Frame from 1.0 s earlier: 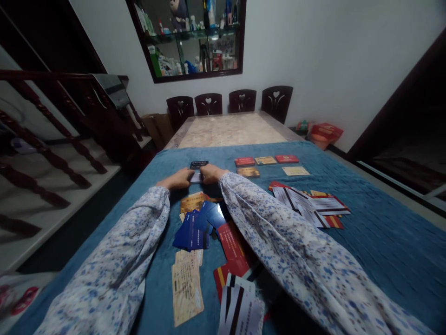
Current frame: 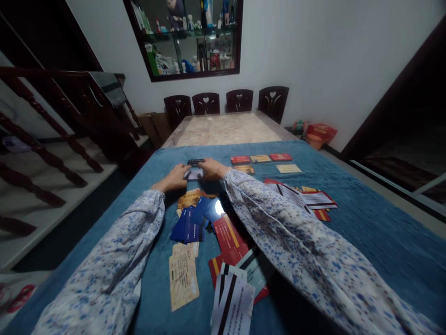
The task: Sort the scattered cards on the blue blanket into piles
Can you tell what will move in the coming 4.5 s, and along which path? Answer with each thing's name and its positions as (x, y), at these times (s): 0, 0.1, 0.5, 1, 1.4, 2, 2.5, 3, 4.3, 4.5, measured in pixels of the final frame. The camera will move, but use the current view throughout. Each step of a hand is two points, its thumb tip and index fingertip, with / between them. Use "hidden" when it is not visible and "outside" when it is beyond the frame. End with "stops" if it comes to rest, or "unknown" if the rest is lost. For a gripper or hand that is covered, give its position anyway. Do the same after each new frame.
left hand: (184, 182)/(192, 169) (185, 180)/(193, 167) (202, 175)/(209, 168) (236, 176)/(242, 174) (260, 181)/(262, 182) (273, 197)/(277, 195) (265, 195)/(261, 196) (267, 198)/(264, 194) (262, 192)/(266, 193) (262, 190)/(266, 192)
right hand: (203, 177)/(200, 169) (206, 175)/(202, 169) (217, 171)/(215, 173) (244, 174)/(240, 175) (271, 179)/(268, 181) (280, 188)/(271, 187) (277, 189)/(271, 189) (273, 191)/(266, 188) (274, 187)/(272, 191) (275, 185)/(272, 189)

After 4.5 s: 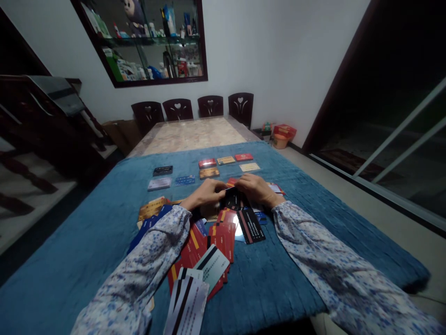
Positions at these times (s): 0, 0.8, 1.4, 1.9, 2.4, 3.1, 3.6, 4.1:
lavender card with black stripe: (229, 188) (226, 181) (224, 181) (224, 182) (225, 181) (216, 184) (191, 185) (168, 185)
left hand: (224, 192)/(230, 193) (216, 187)/(225, 180) (215, 186)/(222, 176) (218, 189)/(221, 175) (219, 190)/(221, 175) (208, 193)/(213, 179) (183, 194)/(186, 185) (160, 193)/(165, 184)
right hand: (237, 186)/(235, 190) (235, 181)/(230, 178) (235, 183)/(228, 174) (232, 185)/(226, 173) (231, 186)/(227, 174) (226, 190)/(221, 180) (202, 192)/(199, 182) (180, 191)/(180, 183)

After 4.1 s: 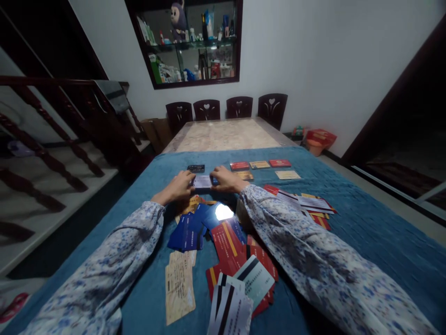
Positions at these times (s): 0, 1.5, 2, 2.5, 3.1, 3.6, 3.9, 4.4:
lavender card with black stripe: (202, 181) (191, 178) stops
left hand: (193, 188)/(197, 180) (184, 187)/(187, 183) (184, 186)/(189, 179) (187, 182)/(194, 172) (225, 178)/(226, 182) (261, 187)/(264, 192) (277, 191)/(280, 196) (299, 204)/(299, 203)
right hand: (212, 189)/(212, 181) (200, 185)/(196, 180) (200, 184)/(196, 180) (205, 181)/(200, 175) (239, 177)/(236, 181) (288, 185)/(284, 190) (307, 191)/(301, 193) (318, 200)/(310, 197)

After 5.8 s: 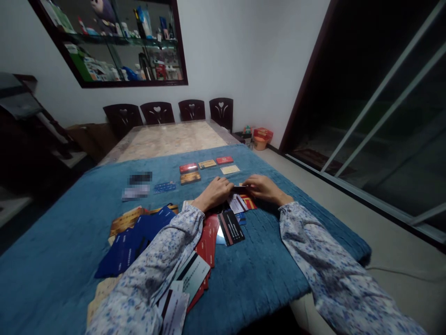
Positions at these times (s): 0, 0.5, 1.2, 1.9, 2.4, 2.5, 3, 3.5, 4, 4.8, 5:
lavender card with black stripe: (239, 188) (236, 184) (235, 184) (234, 183) (233, 184) (233, 185) (227, 188) (212, 189) (191, 192) (151, 196) (141, 197)
left hand: (229, 189)/(229, 191) (225, 186)/(231, 183) (222, 189)/(229, 180) (225, 191)/(229, 181) (225, 191)/(227, 185) (225, 191)/(227, 186) (219, 194)/(220, 189) (203, 197)/(206, 190) (185, 200)/(189, 190) (150, 204)/(155, 196) (142, 204)/(146, 197)
right hand: (246, 188)/(241, 189) (243, 183)/(240, 181) (243, 190)/(237, 179) (240, 190)/(236, 176) (240, 190)/(236, 178) (240, 191)/(235, 179) (234, 195)/(231, 184) (220, 197)/(218, 186) (202, 200)/(201, 188) (170, 201)/(170, 191) (162, 201)/(162, 192)

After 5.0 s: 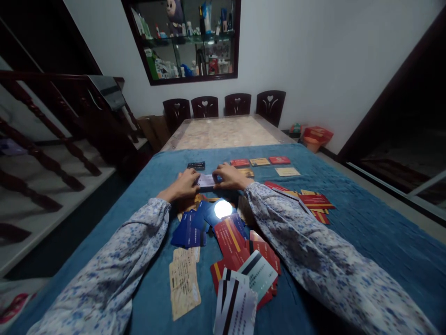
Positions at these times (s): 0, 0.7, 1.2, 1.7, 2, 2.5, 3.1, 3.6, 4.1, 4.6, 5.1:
lavender card with black stripe: (206, 181) (194, 177) (194, 176) (193, 177) (192, 177) (193, 176) (197, 177) stops
left hand: (197, 187)/(200, 182) (188, 184)/(191, 179) (187, 185)/(191, 181) (185, 185)/(189, 182) (185, 185)/(190, 181) (185, 185)/(191, 173) (198, 175)/(202, 173) (228, 183)/(229, 185) (253, 187)/(251, 194) (272, 203)/(278, 203) (274, 199)/(271, 201)
right hand: (215, 188)/(215, 180) (202, 185)/(202, 177) (202, 185)/(201, 178) (202, 184)/(200, 180) (202, 183)/(200, 179) (202, 183)/(199, 179) (213, 172)/(210, 173) (246, 175)/(243, 179) (280, 184)/(277, 187) (287, 190)/(286, 193) (293, 195)/(290, 199)

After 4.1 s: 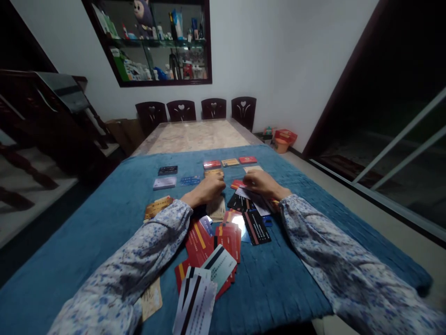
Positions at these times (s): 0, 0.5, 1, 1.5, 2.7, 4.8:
lavender card with black stripe: (243, 193) (243, 193) (246, 192) (243, 190) (239, 191) (230, 182)
left hand: (223, 188)/(221, 194) (239, 201)/(245, 200) (241, 197)/(239, 199) (245, 199)/(239, 194) (235, 198)/(231, 197) unknown
right hand: (246, 183)/(244, 186) (253, 187)/(252, 191) (257, 192)/(256, 196) (250, 189)/(246, 188) (244, 193)/(239, 192) (239, 184)/(233, 179)

